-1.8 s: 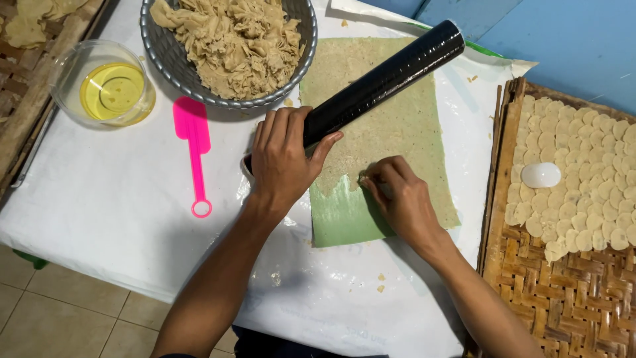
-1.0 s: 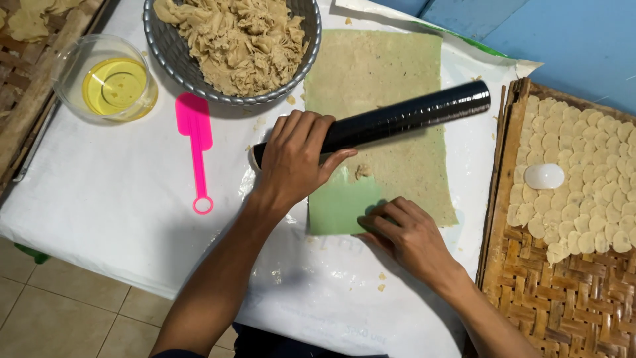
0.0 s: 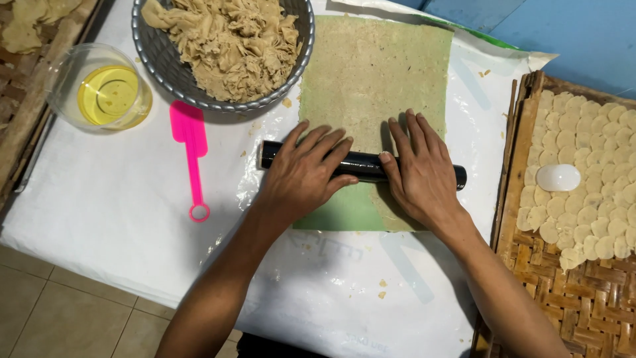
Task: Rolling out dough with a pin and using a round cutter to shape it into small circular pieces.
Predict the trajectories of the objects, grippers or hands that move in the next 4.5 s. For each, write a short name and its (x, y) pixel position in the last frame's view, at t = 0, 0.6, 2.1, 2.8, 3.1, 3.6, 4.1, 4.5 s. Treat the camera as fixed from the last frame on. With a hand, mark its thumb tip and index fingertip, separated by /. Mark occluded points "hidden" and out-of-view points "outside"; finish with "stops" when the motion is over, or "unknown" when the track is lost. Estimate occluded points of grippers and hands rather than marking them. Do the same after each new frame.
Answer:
black rolling pin: (363, 166) (359, 161) (355, 200) (348, 180) (349, 180) (353, 176) (352, 161) (351, 184)
left hand: (356, 179)/(350, 141) (349, 155)/(333, 113) (333, 211)/(331, 178) (341, 198)/(314, 151) (343, 198)/(313, 151) (341, 197)/(312, 150) (345, 154)/(317, 110) (344, 190)/(319, 141)
right hand: (382, 150)/(392, 122) (374, 144)/(394, 105) (381, 205)/(385, 175) (376, 154)/(370, 126) (377, 154)/(372, 125) (375, 157)/(376, 127) (373, 120)/(383, 90) (366, 169)/(381, 127)

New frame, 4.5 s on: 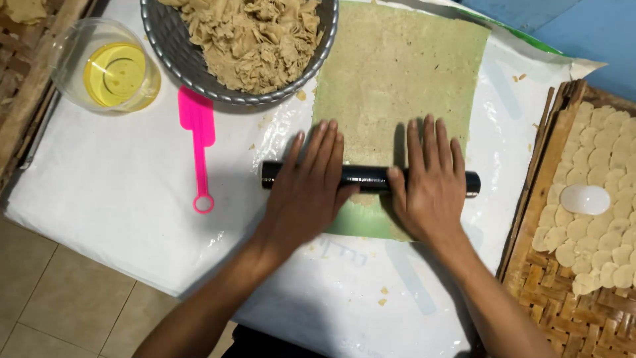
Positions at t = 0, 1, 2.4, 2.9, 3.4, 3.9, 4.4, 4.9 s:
black rolling pin: (371, 179) (370, 189) (372, 186) (377, 132) (373, 168) (375, 157) stops
left hand: (363, 185)/(342, 132) (355, 205)/(341, 158) (360, 198)/(347, 148) (375, 92)/(354, 46) (376, 176)/(356, 127) (361, 149)/(357, 99) (364, 143)/(359, 102) (365, 145)/(359, 112)
right hand: (387, 165)/(409, 122) (396, 192)/(419, 146) (391, 191)/(415, 143) (418, 69)/(439, 42) (398, 164)/(425, 123) (251, 57)/(247, 27) (243, 22)/(241, 18) (241, 28)/(223, 21)

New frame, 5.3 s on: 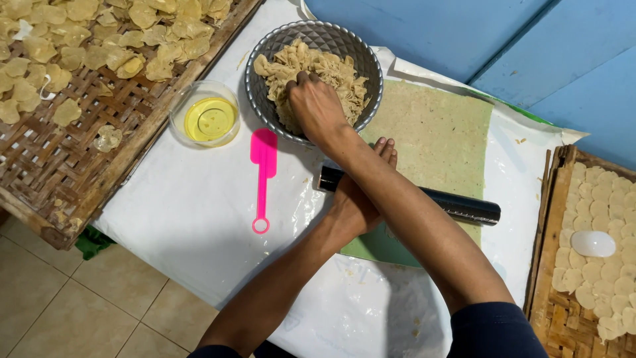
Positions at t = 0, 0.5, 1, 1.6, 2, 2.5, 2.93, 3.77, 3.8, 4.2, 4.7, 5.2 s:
black rolling pin: (408, 196) (411, 196) (413, 198) (414, 200) (414, 203) (417, 203) (411, 220) (414, 218) (412, 217) (404, 235) (404, 277) (403, 259)
small piece of dough: hidden hidden (412, 168) (418, 227) (418, 227) (418, 228) hidden hidden hidden hidden hidden hidden
left hand: (402, 188)/(396, 167) (402, 185)/(396, 171) (417, 192)/(396, 156) (419, 192)/(402, 159) (411, 207)/(405, 182) (401, 215)/(410, 189) (402, 232)/(413, 204) (421, 220)/(404, 178) (421, 215)/(403, 174) (409, 221)/(394, 184) (388, 293)/(398, 262) (389, 267)/(395, 236)
right hand: (304, 97)/(296, 92) (328, 84)/(323, 77) (417, 171)/(419, 159) (425, 240)/(422, 232) (428, 231)/(427, 234) (432, 250)/(427, 237) (446, 224)/(458, 194) (450, 209)/(469, 179) (452, 201)/(472, 172) (440, 223)/(457, 191) (434, 319)/(447, 274) (431, 259)/(436, 228)

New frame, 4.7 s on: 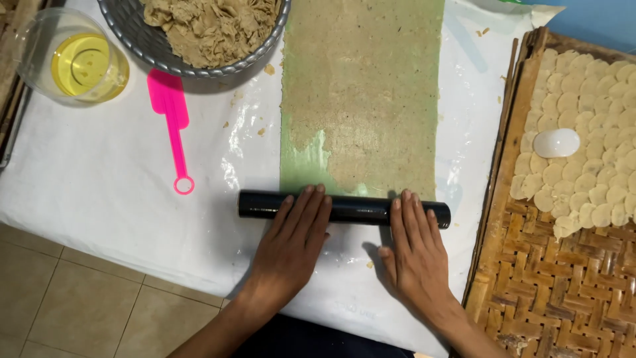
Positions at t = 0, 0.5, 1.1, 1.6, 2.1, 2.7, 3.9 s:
black rolling pin: (345, 210) (342, 191) (343, 166) (347, 200) (345, 116) (350, 180) (344, 138)
left hand: (329, 229)/(334, 196) (327, 202)/(327, 168) (338, 166)/(314, 121) (319, 215)/(331, 186) (338, 94)/(319, 56) (345, 228)/(326, 183) (334, 122)/(327, 96)
right hand: (379, 246)/(392, 198) (373, 185)/(378, 151) (368, 151)/(380, 108) (399, 214)/(405, 170) (351, 47)/(371, 16) (360, 204)/(379, 160) (199, 10)/outside

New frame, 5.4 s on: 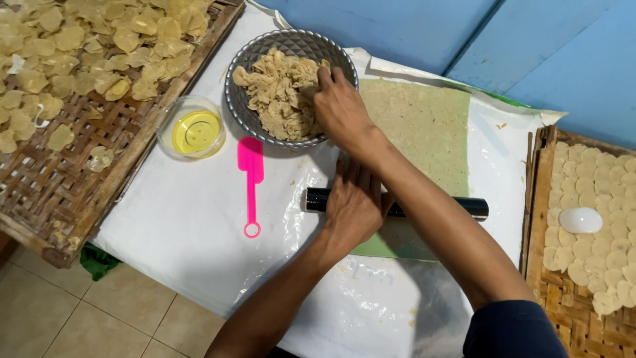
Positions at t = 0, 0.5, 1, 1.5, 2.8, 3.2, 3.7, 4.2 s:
black rolling pin: (396, 204) (396, 207) (396, 209) (404, 222) (408, 232) (398, 249) (396, 281) (396, 302)
small piece of dough: hidden (413, 200) (407, 243) (414, 243) (414, 243) hidden hidden hidden
left hand: (394, 193)/(377, 158) (401, 192)/(379, 162) (404, 203)/(388, 178) (391, 237)/(398, 208) (410, 227)/(395, 187) (393, 233)/(377, 196) (373, 294)/(374, 271) (379, 314)/(371, 306)
right hand: (319, 96)/(300, 88) (420, 211)/(414, 203) (415, 253)/(411, 249) (442, 262)/(434, 245) (448, 208)/(468, 176) (433, 234)/(449, 200) (448, 308)/(454, 274) (412, 302)/(405, 284)

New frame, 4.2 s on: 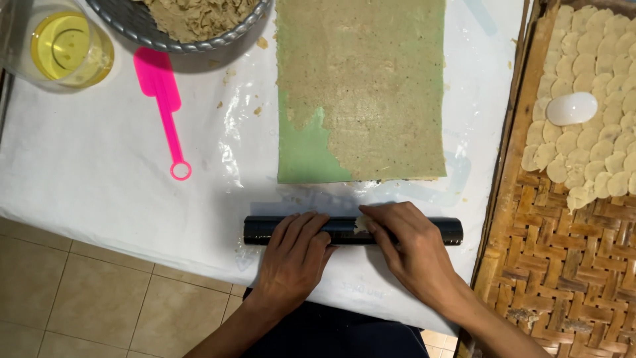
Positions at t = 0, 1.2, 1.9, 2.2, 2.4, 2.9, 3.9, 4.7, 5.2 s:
black rolling pin: (353, 231) (343, 149) (346, 195) (346, 224) (345, 232) (347, 234) (344, 248) (331, 146) (332, 160)
thin scrap of dough: (362, 225) hidden hidden (364, 213) (363, 226) (341, 186) (326, 134) hidden hidden
left hand: (336, 245)/(325, 239) (348, 149)/(323, 99) (327, 232)/(327, 197) (326, 237)/(305, 205) (324, 247)/(306, 219) (327, 249)/(311, 219) (321, 257)/(316, 227) (322, 158)/(296, 111) (319, 188)/(296, 136)
right hand: (370, 229)/(362, 210) (383, 107)/(392, 73) (385, 219)/(403, 174) (392, 252)/(406, 219) (377, 237)/(382, 205) (350, 190)/(347, 176) (337, 202)/(321, 186) (353, 135)/(355, 100) (358, 168)/(370, 118)

